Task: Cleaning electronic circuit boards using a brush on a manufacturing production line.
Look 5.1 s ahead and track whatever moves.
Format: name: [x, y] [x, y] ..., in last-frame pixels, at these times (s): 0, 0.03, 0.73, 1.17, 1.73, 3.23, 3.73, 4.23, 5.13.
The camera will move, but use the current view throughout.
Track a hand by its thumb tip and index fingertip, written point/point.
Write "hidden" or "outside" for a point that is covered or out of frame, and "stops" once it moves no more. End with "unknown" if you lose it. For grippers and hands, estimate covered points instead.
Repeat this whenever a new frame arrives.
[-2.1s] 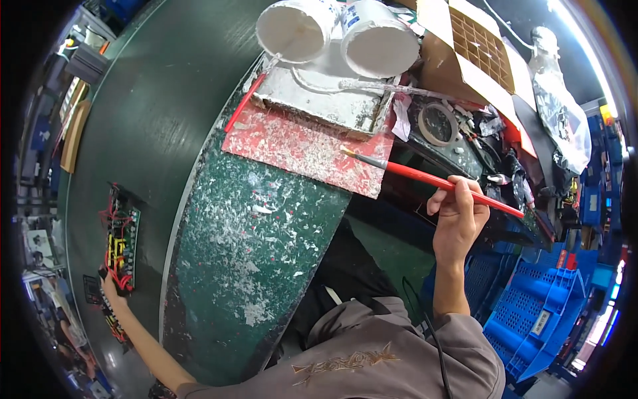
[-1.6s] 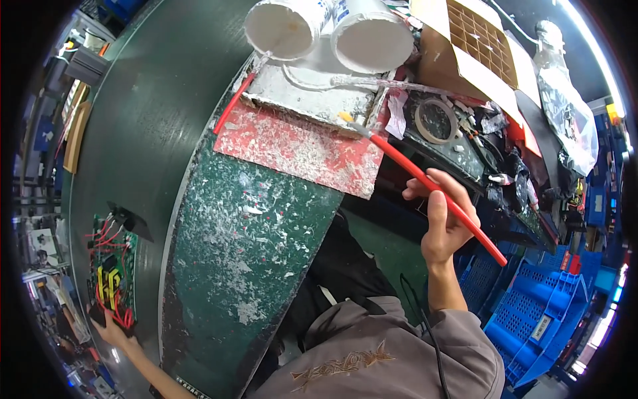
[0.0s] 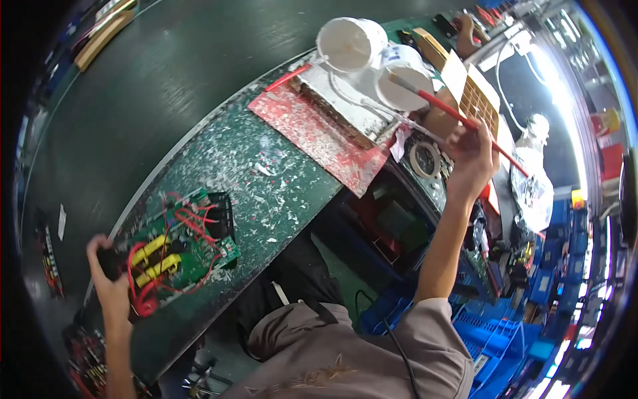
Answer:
red-handled brush: [462, 119] [459, 119] [397, 164] [344, 215] [345, 219] [363, 219] [365, 221] [354, 228] [233, 323]
green circuit board with red wires and black end panels: [174, 254] [171, 251] [188, 244] [180, 253] [183, 250] [186, 248] [185, 253] [185, 252] [174, 268]
left hand: [129, 274]/[104, 237] [123, 270]/[100, 231] [150, 273]/[124, 246] [194, 291]/[168, 255] [193, 283]/[170, 259] [219, 256]/[182, 225] [226, 243]/[190, 214] [201, 265]/[180, 228] [175, 276]/[150, 249]
right hand: [485, 126]/[469, 119] [483, 130]/[467, 122] [440, 184]/[424, 168] [395, 245]/[379, 216] [392, 245]/[376, 224] [407, 240]/[390, 224] [408, 241]/[389, 227] [400, 250]/[381, 234] [230, 329]/[227, 309]

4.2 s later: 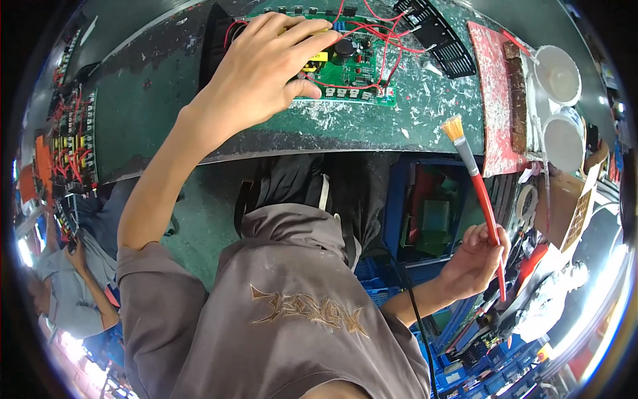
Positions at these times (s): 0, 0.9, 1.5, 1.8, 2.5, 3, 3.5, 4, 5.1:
red-handled brush: [482, 198] [342, 177] [349, 172] [355, 179] [381, 180] [364, 197] [399, 198] [400, 196] [440, 184]
green circuit board with red wires and black end panels: [307, 58] [286, 57] [285, 62] [287, 61] [291, 61] [296, 59] [295, 60] [296, 62] [310, 67]
left hand: [307, 87]/[335, 31] [280, 64]/[276, 17] [279, 65]/[274, 18] [279, 64]/[275, 18] [280, 63]/[273, 17] [283, 61]/[274, 17] [284, 63]/[276, 19] [278, 65]/[270, 20] [308, 68]/[289, 39]
right hand: [500, 251]/[497, 224] [326, 182]/[346, 153] [339, 173]/[347, 153] [349, 177]/[358, 157] [366, 174]/[377, 158] [350, 202]/[361, 171] [386, 219]/[400, 191] [376, 194]/[395, 162] [424, 189]/[443, 173]

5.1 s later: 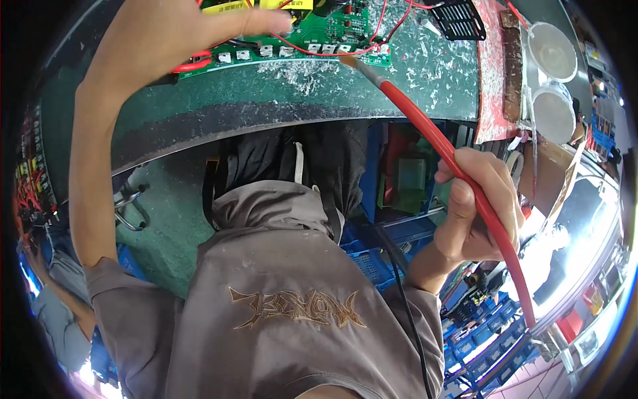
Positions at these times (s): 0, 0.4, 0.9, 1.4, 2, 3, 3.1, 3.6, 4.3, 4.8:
red-handled brush: [459, 168] [468, 166] [449, 178] [446, 169] [396, 173] [487, 166] [492, 164] [475, 173] [551, 172] [554, 158]
green circuit board with red wires and black end panels: [281, 18] [278, 16] [277, 19] [268, 22] [261, 26] [270, 14] [275, 8] [261, 8] outside outside
left hand: [279, 20]/outside outside outside outside outside outside outside outside unknown
right hand: [438, 171]/[463, 155] [450, 177]/[477, 161] [447, 185]/[464, 160] [433, 183]/[455, 159] [385, 186]/[414, 149] [513, 241]/[511, 209] [514, 229]/[512, 204] [478, 178]/[481, 178] [555, 166]/[552, 158] [560, 153]/[552, 150]

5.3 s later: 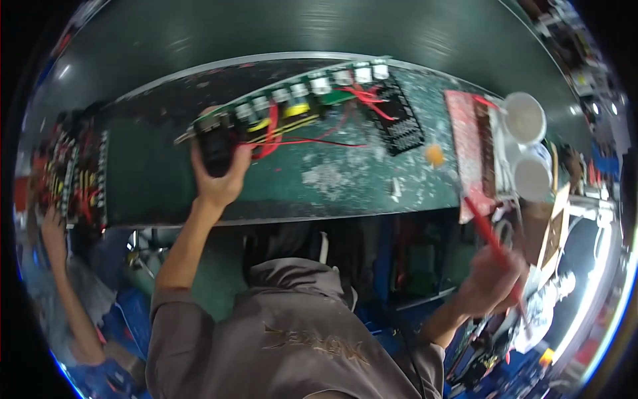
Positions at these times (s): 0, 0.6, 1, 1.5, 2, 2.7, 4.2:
red-handled brush: [486, 233] [408, 180] [446, 186] [467, 212] [469, 223] [470, 236] [463, 223]
green circuit board with red wires and black end panels: [292, 108] [267, 116] [276, 113] [283, 110] [288, 105] stops
left hand: [244, 147]/[225, 121] [237, 163]/[184, 116] [256, 107]/[249, 104] [262, 106]/[256, 100] [287, 96]/[270, 93] [326, 85]/[302, 81] [339, 88]/[310, 76]
right hand: [510, 268]/[510, 252] [457, 277]/[455, 204] [496, 263]/[486, 213] [504, 267]/[495, 231] [500, 266]/[490, 237] [496, 273]/[486, 248] [486, 267]/[480, 240]

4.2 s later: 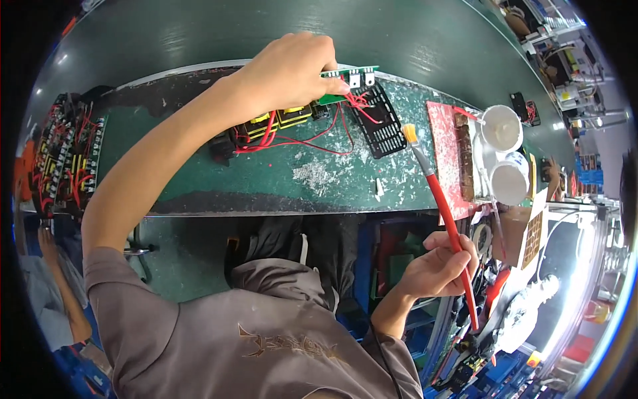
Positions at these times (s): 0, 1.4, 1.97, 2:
red-handled brush: [448, 217] [347, 189] [384, 189] [386, 188]
left hand: [342, 92]/[317, 80] [240, 67]/[251, 71] stops
right hand: [470, 257]/[463, 234] [357, 233]/[368, 199] [396, 197]/[391, 179] [401, 200]/[398, 179]

